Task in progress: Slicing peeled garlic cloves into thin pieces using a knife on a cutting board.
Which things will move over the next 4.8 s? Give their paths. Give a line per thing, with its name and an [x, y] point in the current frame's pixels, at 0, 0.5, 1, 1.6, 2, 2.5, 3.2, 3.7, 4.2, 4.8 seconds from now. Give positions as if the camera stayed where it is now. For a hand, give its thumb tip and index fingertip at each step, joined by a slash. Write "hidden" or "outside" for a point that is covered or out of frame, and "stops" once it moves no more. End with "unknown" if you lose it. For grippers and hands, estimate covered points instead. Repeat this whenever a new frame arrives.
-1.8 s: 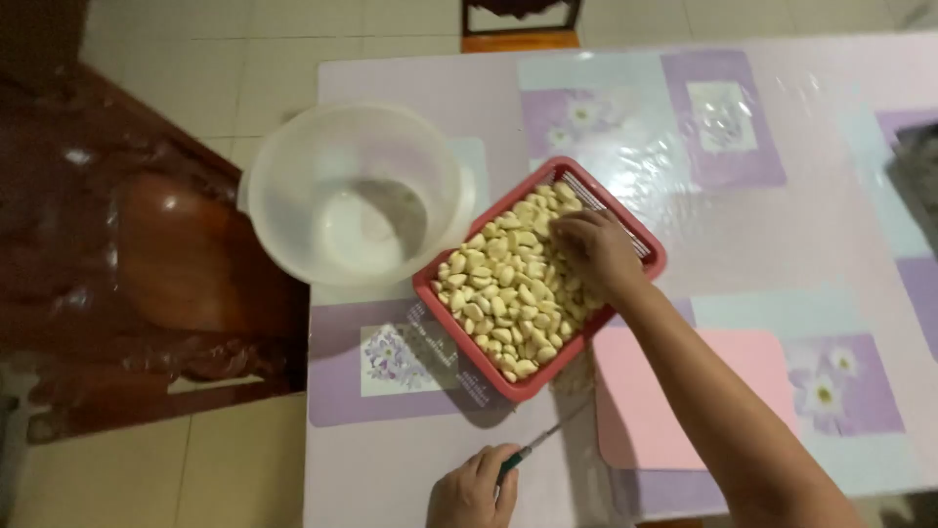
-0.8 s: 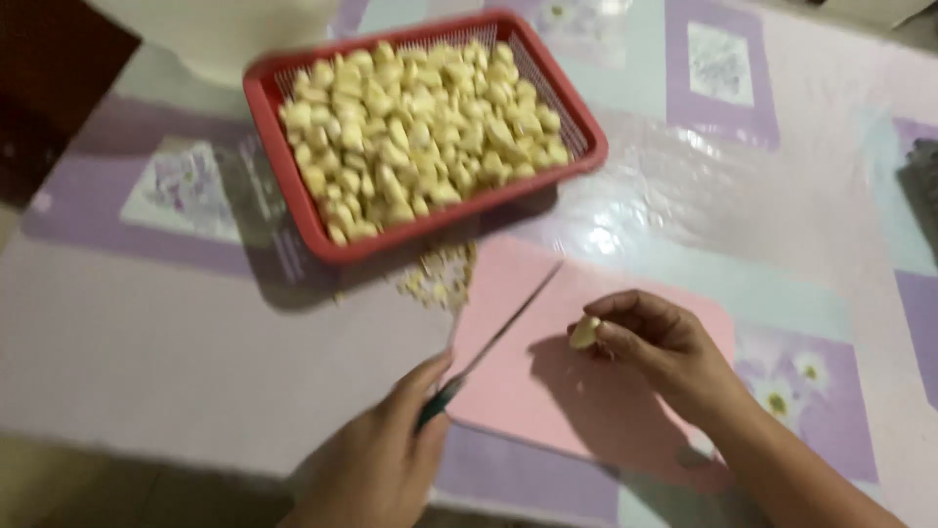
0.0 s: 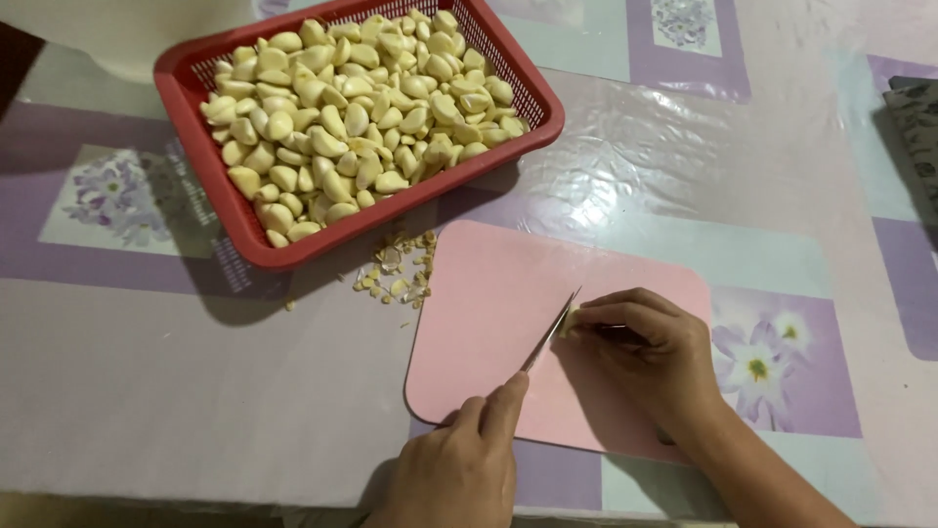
green-handled knife: [542, 345] [546, 352] [548, 352] [550, 357] [553, 348] [541, 356] [551, 358] [552, 348] [542, 358] [541, 365]
left hand: [501, 436]/[522, 375] [477, 431]/[517, 378] [481, 427]/[518, 382] [484, 451]/[522, 392] [495, 443]/[528, 383] [491, 450]/[517, 386] [486, 446]/[521, 392] [502, 443]/[526, 381] [497, 440]/[523, 385] [476, 454]/[514, 397]

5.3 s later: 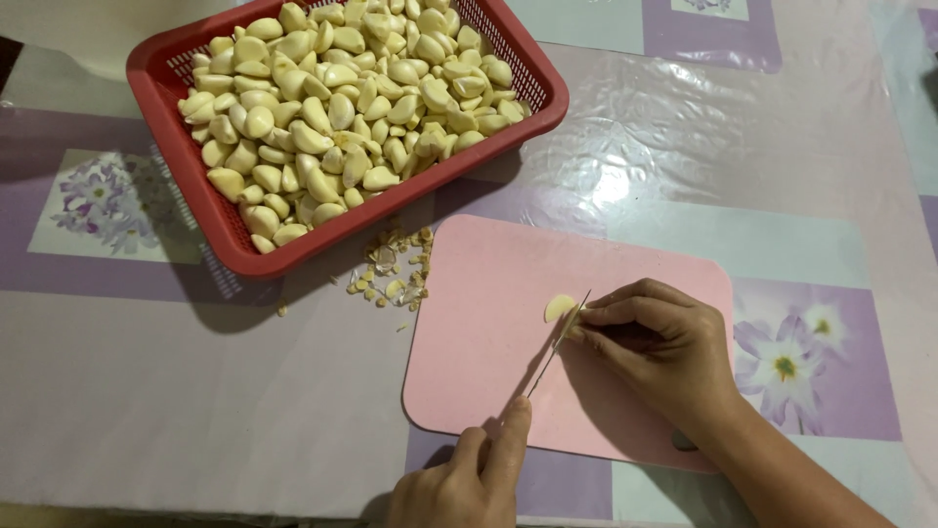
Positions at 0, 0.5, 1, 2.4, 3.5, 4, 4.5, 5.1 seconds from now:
green-handled knife: [548, 362] [547, 359] [542, 348] [550, 357] [554, 354] [555, 350] [558, 345] [552, 352]

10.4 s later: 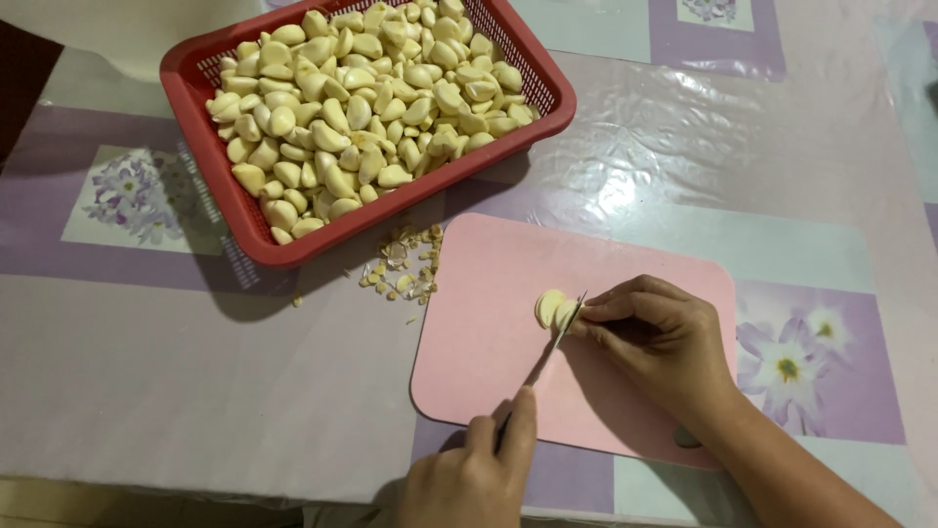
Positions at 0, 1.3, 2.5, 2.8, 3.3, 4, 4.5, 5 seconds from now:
peeled garlic clove: [575, 315] [574, 313] [567, 315] [570, 315] [569, 314] [568, 315] [566, 315] [542, 307]
right hand: [579, 327]/[584, 316] [587, 324]/[586, 315] [586, 323]/[585, 314] [586, 324]/[586, 314] [585, 324]/[586, 313] [584, 324]/[585, 313] [581, 324]/[585, 313] [604, 313]/[607, 294]

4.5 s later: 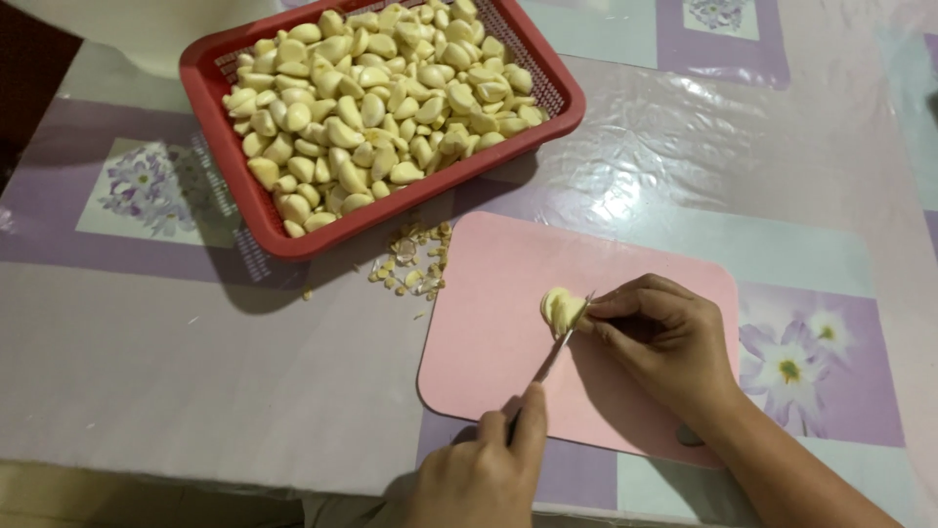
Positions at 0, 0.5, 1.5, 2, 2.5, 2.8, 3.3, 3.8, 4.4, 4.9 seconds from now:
green-handled knife: [554, 355] [555, 344] [532, 354] [494, 330] [618, 323] [614, 328] [607, 336] [583, 324] [527, 329] [495, 332]
peeled garlic clove: [575, 312] [549, 302] stops
peeled garlic clove: hidden hidden hidden [616, 240] [591, 298] [593, 306] [588, 317] [575, 332] [573, 323] [585, 319]
left hand: [512, 435]/[532, 382] [509, 437]/[528, 376] [489, 432]/[510, 380] [464, 400]/[482, 357] [556, 382]/[582, 307] [549, 385]/[589, 317] [540, 387]/[576, 332] [531, 384]/[557, 329] [404, 318]/[407, 288] [482, 396]/[490, 346]
right hand: [589, 322]/[592, 311] [612, 311]/[615, 293] [536, 57]/[523, 35] [635, 261]/[611, 212] [617, 318]/[583, 271] [614, 326]/[587, 281] [605, 335]/[578, 295] [594, 330]/[560, 299] [591, 338]/[567, 295] [590, 331]/[589, 312]

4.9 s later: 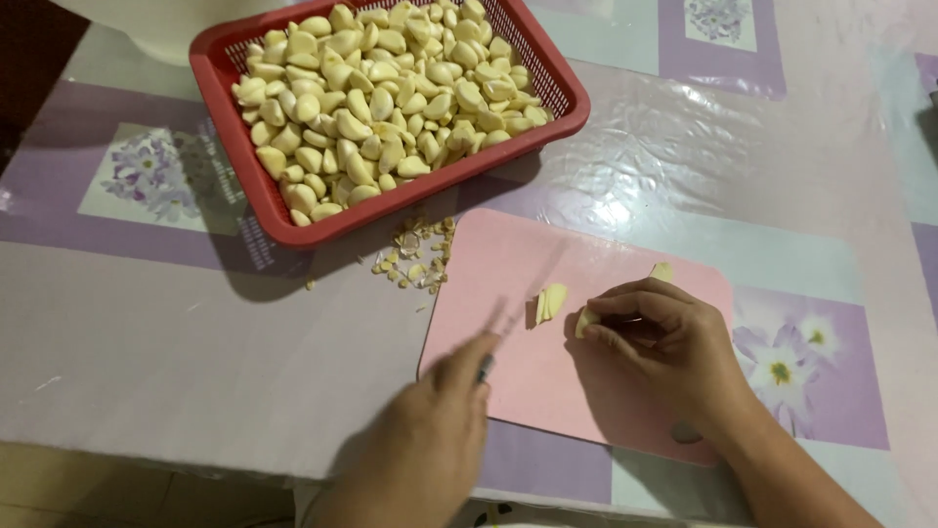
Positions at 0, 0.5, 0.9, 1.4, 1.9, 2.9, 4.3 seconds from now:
green-handled knife: [498, 330] [554, 345] stops
left hand: [484, 393]/[492, 344] [497, 438]/[531, 371] [499, 443]/[532, 378] [502, 445]/[531, 385] [503, 444]/[530, 382] [521, 441]/[540, 375] [511, 444]/[535, 381]

